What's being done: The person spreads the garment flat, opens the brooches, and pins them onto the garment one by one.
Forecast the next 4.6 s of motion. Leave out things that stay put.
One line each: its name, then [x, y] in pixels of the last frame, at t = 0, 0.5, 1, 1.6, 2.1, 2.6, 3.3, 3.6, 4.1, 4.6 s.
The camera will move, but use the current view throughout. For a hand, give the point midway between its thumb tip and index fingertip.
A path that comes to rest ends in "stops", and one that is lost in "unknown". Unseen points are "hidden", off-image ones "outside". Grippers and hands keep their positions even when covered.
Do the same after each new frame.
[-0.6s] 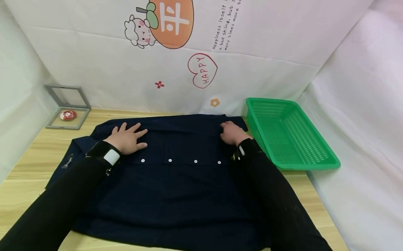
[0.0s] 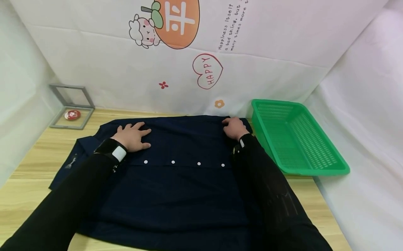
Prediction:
right hand: [228, 125] [230, 127] [186, 129] [226, 126] [206, 129] [201, 170] [235, 178] [236, 204] [236, 203] [231, 206]

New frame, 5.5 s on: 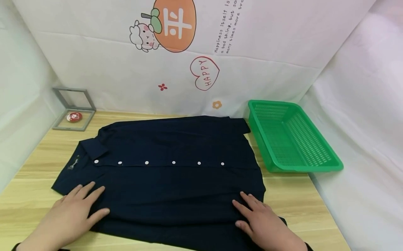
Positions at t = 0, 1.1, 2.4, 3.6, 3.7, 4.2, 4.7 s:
round red and white brooch: [74, 117] [74, 117] [78, 116] [149, 138] [155, 144] [178, 164] [183, 166]
right hand: [237, 213] [242, 207] [241, 198] [189, 170] [184, 166] [186, 161] [187, 169]

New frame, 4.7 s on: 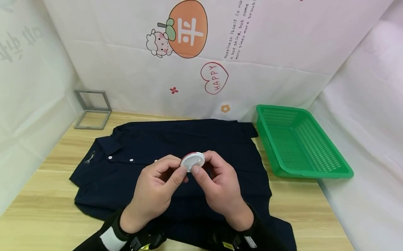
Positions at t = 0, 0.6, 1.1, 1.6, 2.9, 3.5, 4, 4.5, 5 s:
round red and white brooch: [193, 161] [196, 162] [195, 163] [187, 161] [185, 169] [179, 168] [182, 168] [180, 174] [174, 171]
left hand: [192, 171] [199, 178] [197, 177] [193, 177] [181, 173] [183, 175] [184, 176] [180, 172] [178, 174]
right hand: [196, 165] [201, 164] [198, 163] [196, 166] [190, 162] [188, 166] [188, 167] [189, 173] [179, 169]

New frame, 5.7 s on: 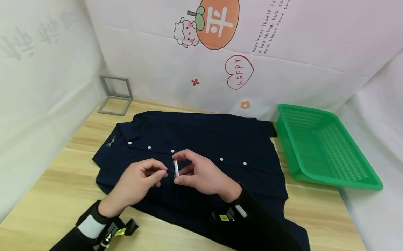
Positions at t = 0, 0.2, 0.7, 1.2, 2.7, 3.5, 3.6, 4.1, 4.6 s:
round red and white brooch: [176, 169] [175, 164] [160, 163] [158, 166] [149, 163] [148, 164] [148, 164] [149, 161] [149, 160]
left hand: [171, 172] [153, 170] [143, 168] [143, 169] [145, 161] stops
right hand: [177, 169] [176, 165] [161, 165] [159, 168] [150, 165] [149, 165] [149, 166] [151, 162] [152, 161]

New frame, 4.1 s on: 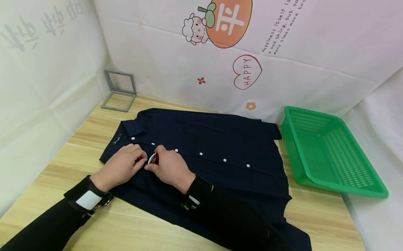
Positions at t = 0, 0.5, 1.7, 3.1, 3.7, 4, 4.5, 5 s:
round red and white brooch: [153, 160] [154, 159] [156, 159] [148, 166] stops
left hand: [150, 160] [151, 161] [157, 163] [148, 168] [154, 167] [154, 165] [154, 174] [149, 183]
right hand: [155, 161] [157, 160] [159, 159] [159, 169] [166, 176] [170, 179] [197, 189] [242, 203]

